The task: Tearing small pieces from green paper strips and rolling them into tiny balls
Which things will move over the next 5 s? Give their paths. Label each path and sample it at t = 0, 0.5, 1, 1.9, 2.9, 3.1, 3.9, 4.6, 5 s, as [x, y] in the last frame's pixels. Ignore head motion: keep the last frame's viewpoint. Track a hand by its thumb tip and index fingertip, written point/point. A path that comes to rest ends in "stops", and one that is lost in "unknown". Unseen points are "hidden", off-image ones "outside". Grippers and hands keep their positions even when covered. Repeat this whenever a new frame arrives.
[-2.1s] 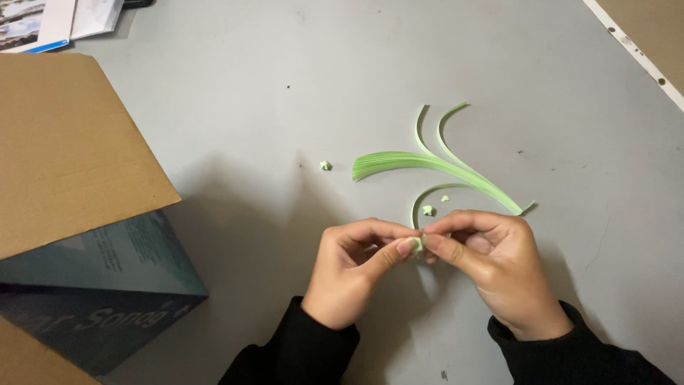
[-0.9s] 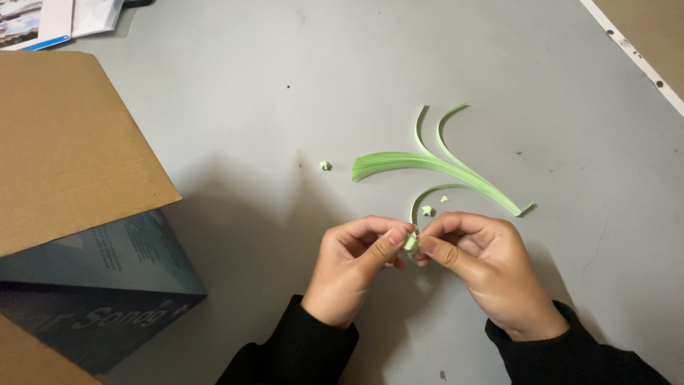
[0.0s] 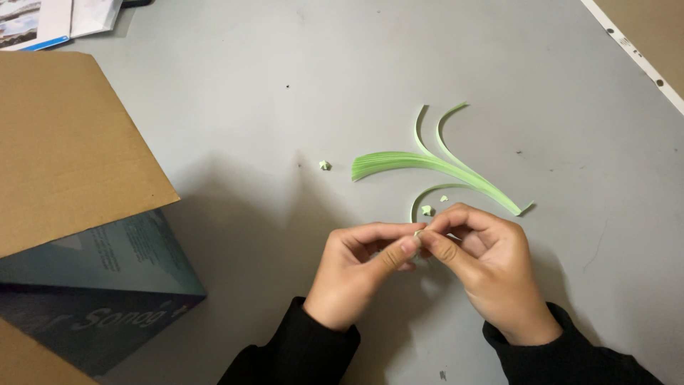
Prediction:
small folded green paper star: [418, 236] [412, 234] [418, 247] [421, 245] [420, 246] [421, 245] [424, 249] stops
left hand: [416, 245]/[425, 232] [412, 235]/[413, 227] [413, 248]/[417, 246] [411, 239]/[404, 237] [390, 244]/[398, 252] [388, 246]/[401, 252] [407, 248]/[414, 247] [401, 249]/[413, 250] [399, 247]/[410, 250]
right hand: [424, 235]/[428, 242] [423, 242]/[421, 227] [410, 257]/[418, 246] [415, 252]/[425, 245] [415, 257]/[428, 246] [415, 258]/[427, 246] [420, 263]/[426, 244] [426, 261]/[431, 243] [427, 260]/[429, 242]

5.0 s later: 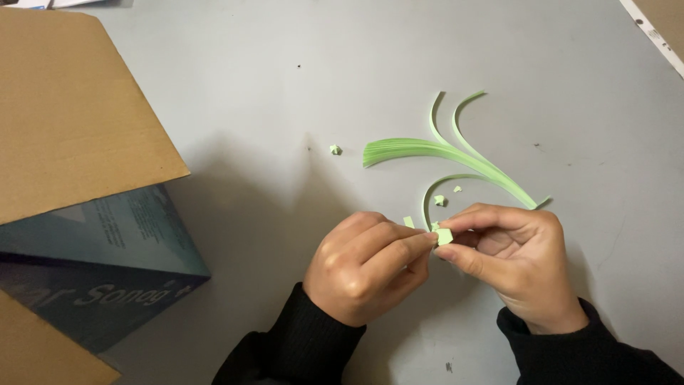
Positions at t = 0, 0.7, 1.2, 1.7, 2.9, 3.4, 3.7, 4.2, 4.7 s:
small folded green paper star: [444, 236] [449, 247] [450, 252] [446, 254] [432, 240] stops
left hand: [416, 237]/[428, 240] [439, 254]/[435, 239] [431, 251]/[438, 249] [437, 256]/[440, 248] [430, 242]/[421, 223] [428, 242]/[421, 227] [440, 254]/[442, 218] [438, 258]/[445, 239] [438, 257]/[441, 237]
right hand: [441, 252]/[445, 234] [447, 265]/[455, 245] [446, 269]/[455, 246] [436, 275]/[448, 249] [445, 245]/[435, 239] [445, 242]/[439, 247] [446, 241]/[440, 252] [445, 242]/[441, 250] [445, 241]/[445, 248]

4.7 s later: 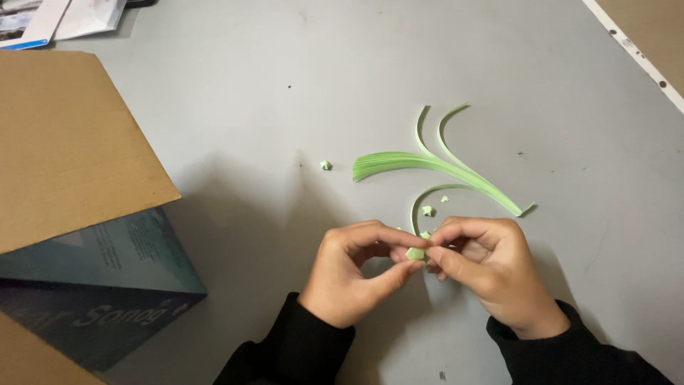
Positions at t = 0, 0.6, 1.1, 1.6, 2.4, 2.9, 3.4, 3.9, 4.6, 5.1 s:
small folded green paper star: [416, 253] [416, 249] [406, 227] [415, 239] [425, 242] [424, 242] [423, 248] [433, 247] [431, 249] [437, 254]
left hand: [422, 265]/[424, 246] [418, 253]/[416, 248] [404, 233]/[406, 230] [412, 241]/[417, 240] [406, 237]/[409, 242] [402, 235]/[407, 244] [402, 239]/[405, 248] [410, 242]/[411, 249] [413, 244]/[413, 252] [414, 248]/[417, 252]
right hand: [431, 249]/[432, 257] [428, 249]/[420, 259] [438, 231]/[439, 215] [419, 238]/[422, 232] [423, 252]/[427, 232] [421, 252]/[424, 233] [420, 258]/[422, 240] [430, 264]/[430, 242] [425, 265]/[427, 245] [437, 267]/[429, 249]

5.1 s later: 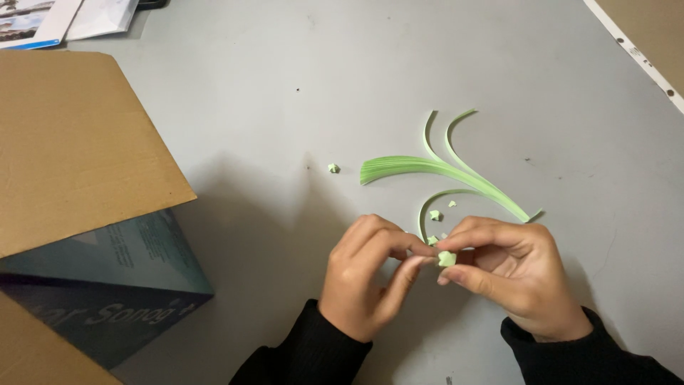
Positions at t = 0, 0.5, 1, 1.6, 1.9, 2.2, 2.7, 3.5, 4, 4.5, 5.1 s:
small folded green paper star: [447, 259] [456, 256] [470, 257] [466, 259] [465, 261] [468, 262] [480, 220] hidden hidden [445, 226] [445, 226]
bundle of green paper strips: [446, 169] [446, 169] [446, 169] [446, 169] [446, 169] [446, 169] [446, 169] [377, 199] [389, 180] [416, 155] [468, 156]
single green paper strip: [422, 212] [422, 212] [422, 212] [422, 212] [422, 212] [422, 212] [422, 212] [390, 242] [377, 254] [373, 247] [390, 288]
left hand: [424, 252]/[427, 256] [428, 255]/[430, 260] [424, 253]/[425, 259] [430, 256]/[433, 261] [429, 257]/[432, 262] [425, 257]/[429, 264] [386, 223]/[389, 214] [392, 229]/[380, 220] [394, 224]/[388, 223] [368, 255]/[363, 258] [416, 239]/[414, 227]
right hand: [446, 272]/[438, 254] [440, 275]/[445, 255] [437, 275]/[437, 251] [445, 273]/[443, 253] [444, 274]/[443, 257] [443, 277]/[443, 257] [473, 230]/[467, 215] [426, 214]/[432, 210] [422, 209]/[433, 205] [467, 186]/[469, 185] [459, 266]/[436, 224]

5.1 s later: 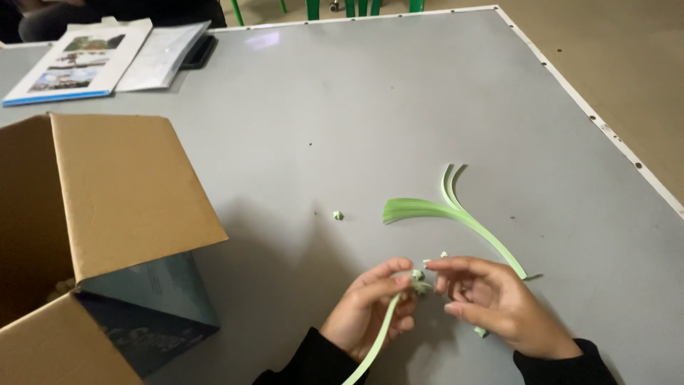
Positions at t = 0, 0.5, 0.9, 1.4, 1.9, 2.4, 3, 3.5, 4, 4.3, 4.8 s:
single green paper strip: [387, 322] [356, 267] [349, 262] [342, 266] [388, 259] [398, 272] [419, 285] [423, 277] [424, 277] [427, 278] [435, 276]
left hand: [409, 280]/[408, 270] [409, 281]/[416, 258] [376, 258]/[378, 247] [375, 258]/[378, 250] [396, 272]/[400, 260] [392, 267]/[400, 294] [408, 287]/[395, 310] [412, 274]/[409, 280] [403, 271]/[401, 269] [401, 269]/[396, 272] [414, 278]/[410, 287]
right hand: [446, 306]/[427, 269] [426, 280]/[423, 281] [422, 278]/[419, 270] [429, 273]/[420, 267] [445, 273]/[439, 270] [432, 276]/[432, 284] [416, 292]/[417, 297] [415, 286]/[407, 285] [412, 287]/[410, 285] [411, 286]/[409, 284] [421, 284]/[422, 278]

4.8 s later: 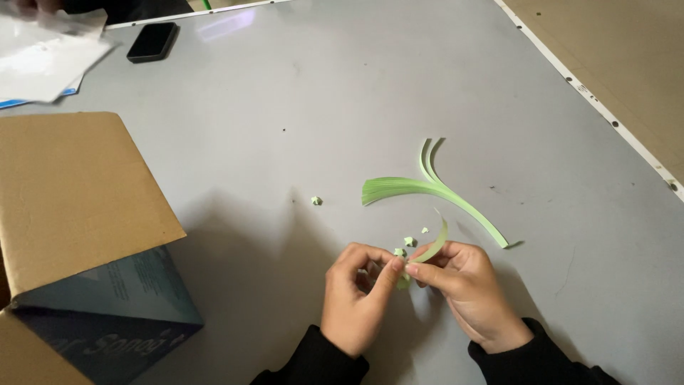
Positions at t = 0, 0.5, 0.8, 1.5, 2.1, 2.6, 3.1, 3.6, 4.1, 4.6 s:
single green paper strip: [421, 258] [426, 258] [431, 253] [436, 250] [434, 251] [433, 252] [424, 254] [417, 254] [417, 249] [407, 245]
left hand: [400, 260]/[397, 270] [399, 264]/[396, 281] [404, 262]/[405, 276] [401, 262]/[403, 273] [397, 263]/[403, 288] [401, 263]/[400, 273] [409, 283]/[404, 291] [409, 281]/[407, 289] [411, 285]/[407, 293] [404, 276]/[401, 285]

